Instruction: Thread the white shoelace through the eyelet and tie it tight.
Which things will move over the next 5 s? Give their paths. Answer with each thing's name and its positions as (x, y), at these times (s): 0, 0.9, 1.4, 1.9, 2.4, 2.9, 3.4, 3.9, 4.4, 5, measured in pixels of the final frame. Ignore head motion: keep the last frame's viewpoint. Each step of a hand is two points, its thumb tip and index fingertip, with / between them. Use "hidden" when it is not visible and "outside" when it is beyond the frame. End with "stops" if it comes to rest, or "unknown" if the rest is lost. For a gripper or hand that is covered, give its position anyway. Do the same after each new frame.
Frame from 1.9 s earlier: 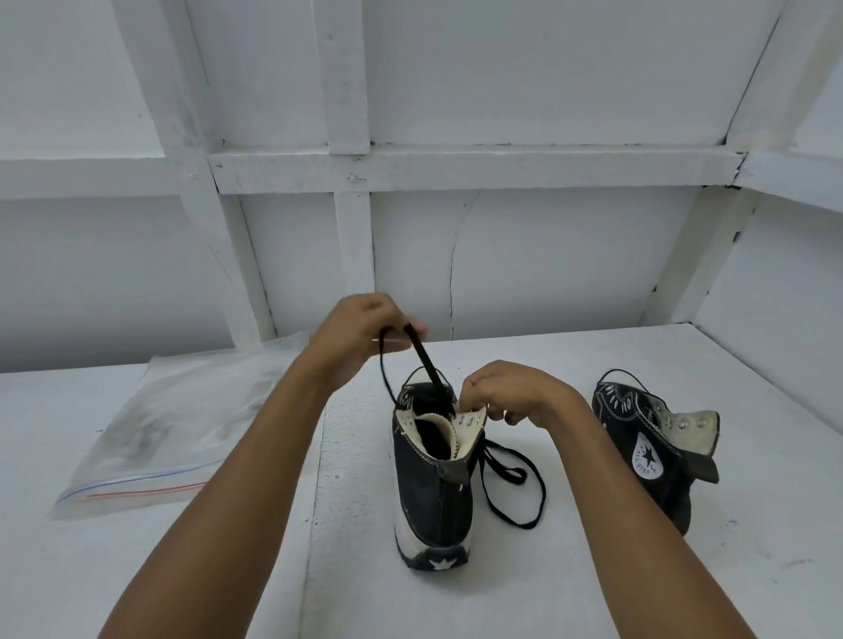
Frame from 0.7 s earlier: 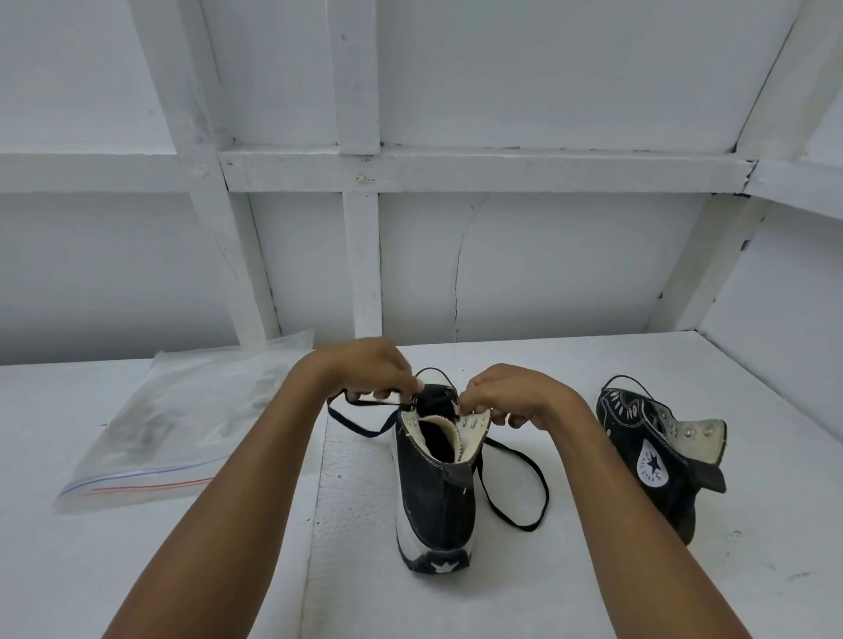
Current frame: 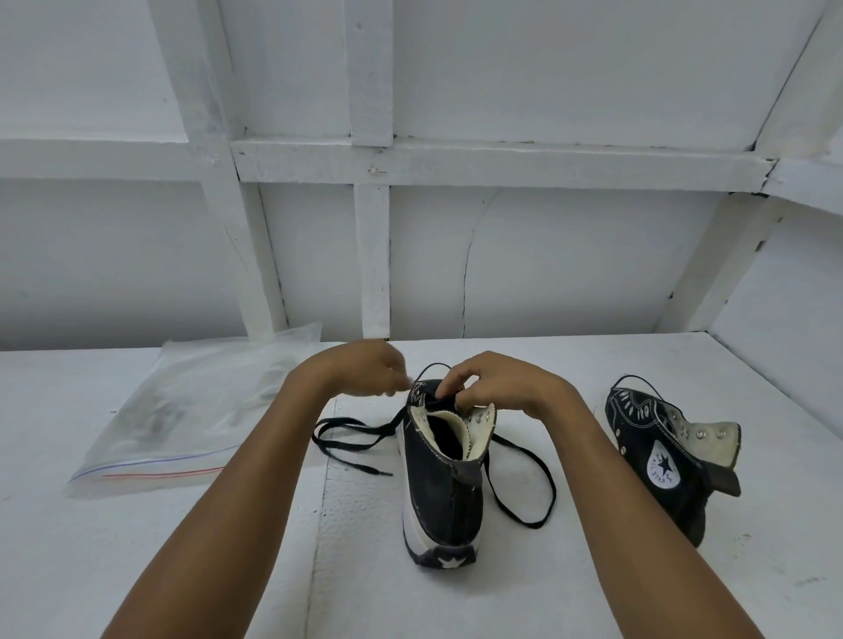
black shoelace: (362, 430) (457, 389) (477, 399) (473, 386) (511, 425) (512, 438) (512, 422) (519, 388) (522, 474) (518, 462)
left hand: (412, 379)/(399, 390) (425, 395)/(412, 404) (428, 394)/(411, 402) (426, 395)/(413, 402) (427, 394)/(414, 402) (426, 394)/(412, 402) (425, 396)/(416, 394) (424, 400)/(433, 382) (452, 393)/(443, 396) (458, 403)/(459, 400)
right hand: (456, 402)/(438, 399) (439, 381)/(445, 387) (453, 359)/(469, 361) (452, 350)/(458, 358) (448, 403)/(463, 401) (452, 389)/(472, 399) (453, 362)/(482, 376) (503, 331)/(522, 344) (471, 408)/(480, 417) (473, 399)/(483, 399)

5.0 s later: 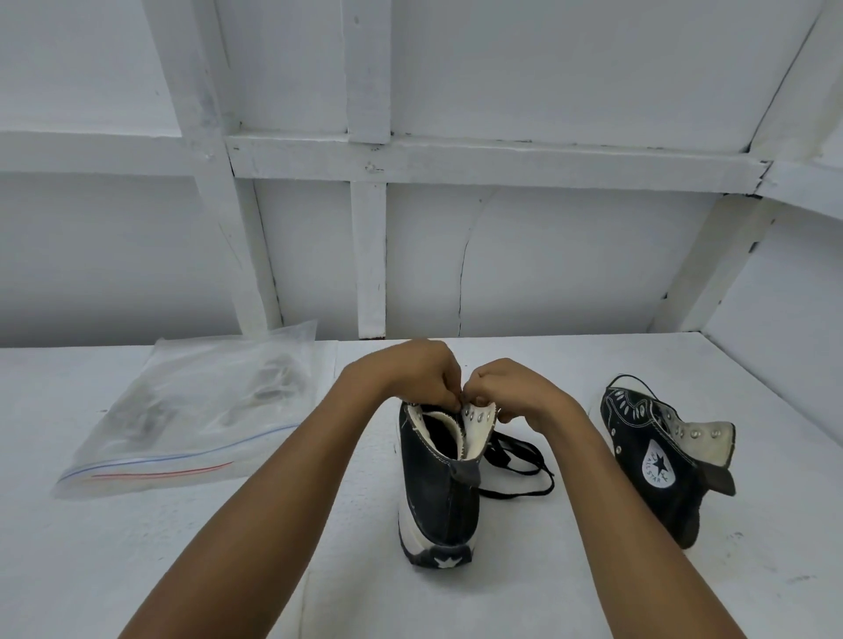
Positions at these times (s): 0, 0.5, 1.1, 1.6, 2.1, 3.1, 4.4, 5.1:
black shoelace: (514, 461) (438, 355) (520, 463) (378, 406) (374, 409) (503, 457) (512, 453) (500, 440)
left hand: (454, 402)/(455, 399) (422, 330)/(423, 337) (458, 395)/(453, 398) (432, 360)/(414, 362) (412, 385)/(391, 393) (416, 392)/(405, 399) (417, 384)/(402, 397) (417, 380)/(399, 397)
right hand: (469, 399)/(480, 398) (471, 403)/(482, 400) (474, 402)/(478, 403) (471, 401)/(475, 405) (470, 402)/(478, 406) (447, 383)/(438, 387) (434, 386)/(445, 386) (443, 366)/(457, 376)

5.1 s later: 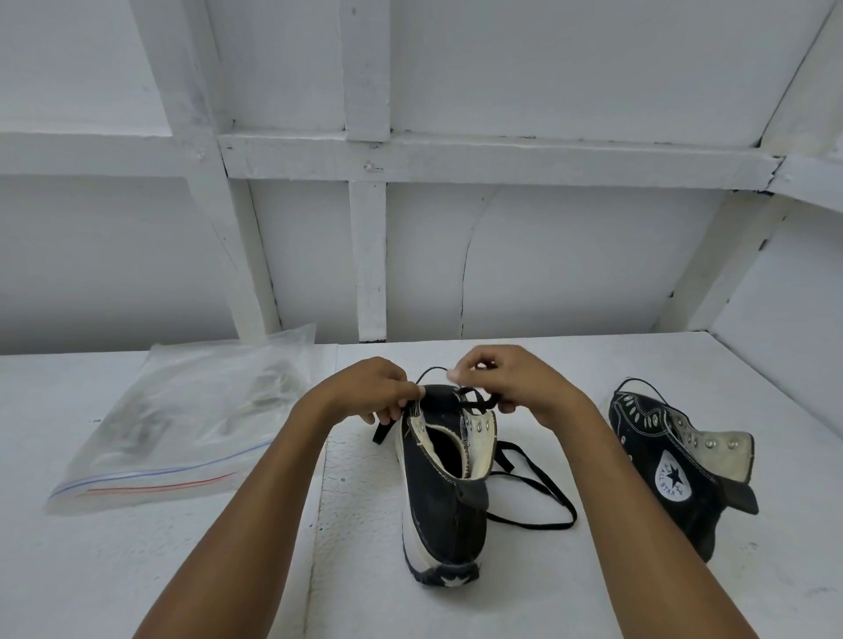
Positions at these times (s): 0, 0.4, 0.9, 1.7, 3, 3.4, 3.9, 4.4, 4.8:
black shoelace: (507, 451) (506, 448) (515, 457) (517, 445) (516, 467) (395, 374) (505, 466) (380, 394) (388, 413)
left hand: (420, 387)/(401, 405) (419, 388)/(403, 405) (420, 387)/(406, 402) (421, 390)/(413, 394) (457, 404)/(450, 405) (419, 323)/(407, 330) (455, 397)/(453, 400) (434, 348)/(431, 355) (458, 369)/(457, 376)
right hand: (447, 374)/(462, 383) (458, 348)/(462, 356) (452, 402)/(482, 414) (486, 367)/(503, 386) (479, 409)/(485, 408) stops

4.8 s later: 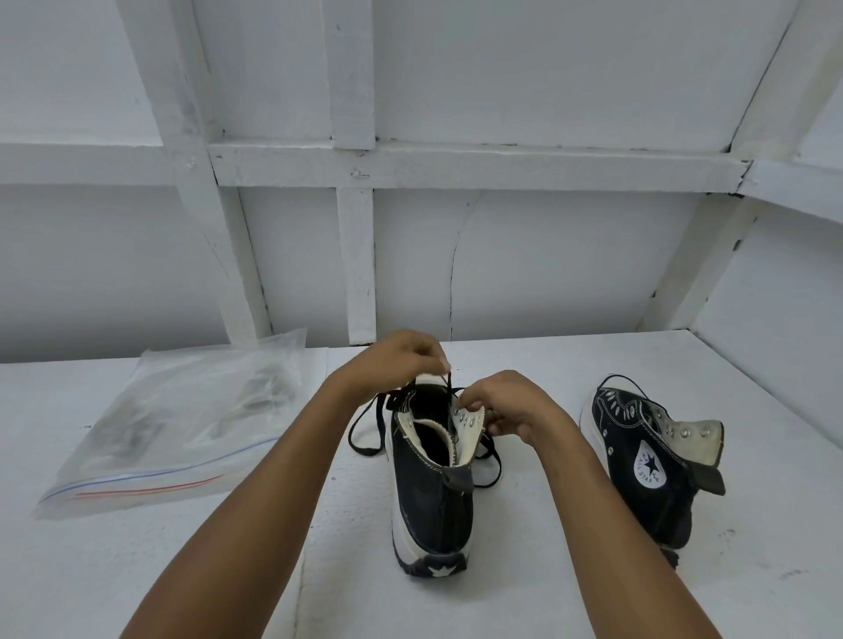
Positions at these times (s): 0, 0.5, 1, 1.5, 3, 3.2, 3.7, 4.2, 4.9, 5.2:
black shoelace: (377, 411) (354, 411) (348, 433) (344, 431) (340, 428) (344, 420) (342, 429) (347, 415) stops
left hand: (444, 368)/(443, 374) (404, 337)/(387, 366) (400, 392)/(398, 395) (397, 384)/(399, 390) (395, 392)/(398, 395) (395, 357)/(396, 363) (396, 399)/(395, 404) (388, 331)/(382, 341) (386, 338)/(386, 346) (382, 351)/(386, 360)
right hand: (461, 406)/(466, 409) (458, 404)/(473, 402) (451, 387)/(454, 395) (457, 390)/(463, 401) stops

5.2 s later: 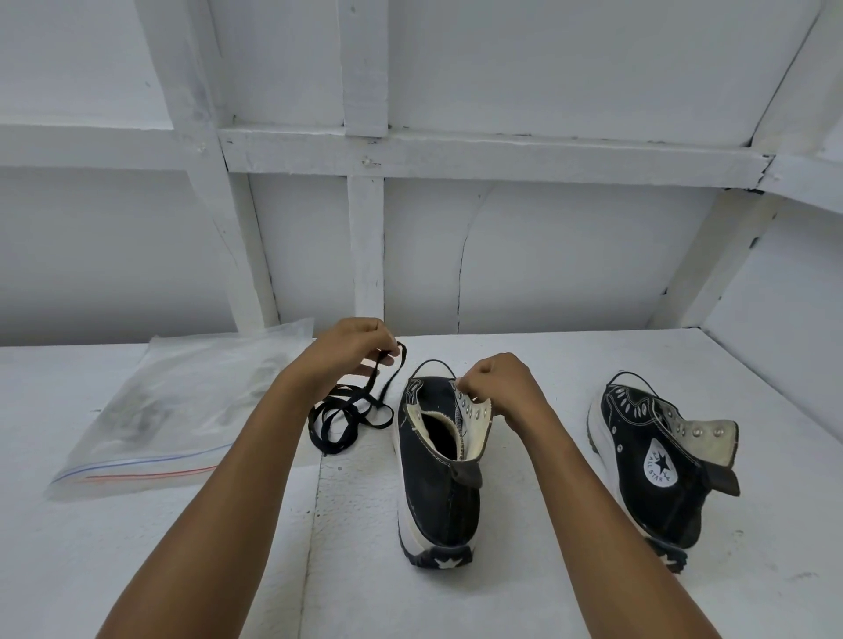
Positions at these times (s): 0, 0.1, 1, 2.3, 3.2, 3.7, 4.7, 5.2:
black shoelace: (350, 408) (351, 407) (338, 408) (470, 317) (489, 305) (475, 319) (496, 287) (487, 339)
left hand: (391, 342)/(395, 351) (392, 348)/(394, 353) (383, 278)/(386, 277) (444, 364)/(434, 384) (455, 371)/(446, 390) (427, 276)/(420, 298) (453, 321)/(445, 344) (450, 269)/(429, 286)
right hand: (463, 384)/(470, 395) (460, 382)/(469, 395) (424, 351)/(408, 353) (526, 273)/(458, 272) (551, 262)/(478, 267) (510, 274)/(462, 337) (556, 249)/(477, 259) (507, 280)/(467, 351)

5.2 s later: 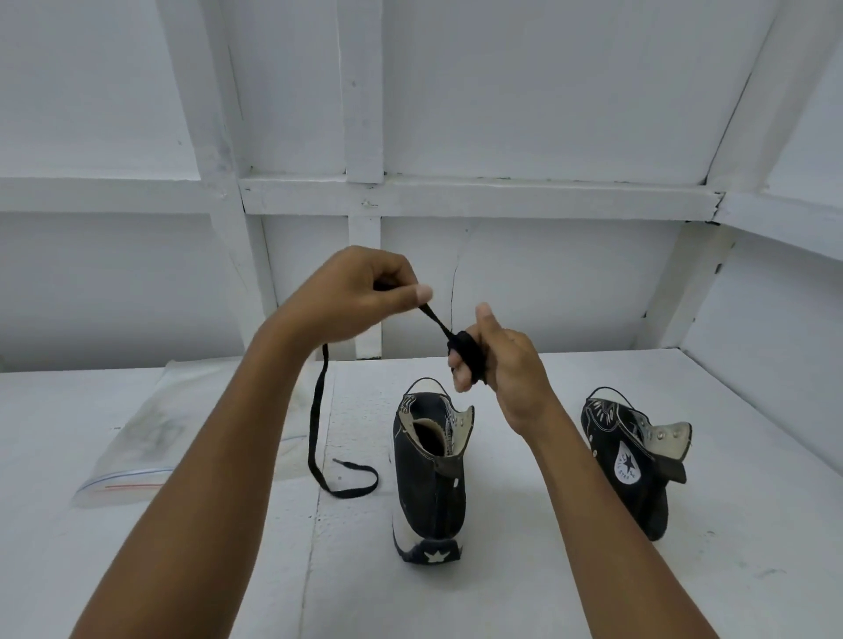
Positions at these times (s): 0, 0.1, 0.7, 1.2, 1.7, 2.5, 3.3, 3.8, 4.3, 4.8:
black shoelace: (464, 350) (465, 343) (474, 337) (454, 307) (445, 350) (491, 361) (651, 417) outside outside outside
left hand: (431, 291)/(415, 306) (429, 289)/(411, 306) (438, 307)/(426, 326) (435, 345)/(433, 366) (422, 275)/(410, 289) (471, 320)/(462, 328) (613, 395)/(642, 386) outside outside outside
right hand: (479, 301)/(448, 361) (492, 293)/(458, 353) (486, 307)/(454, 334) (504, 274)/(435, 281) (469, 285)/(431, 356) (498, 311)/(464, 359) (668, 364)/(657, 402) outside outside outside

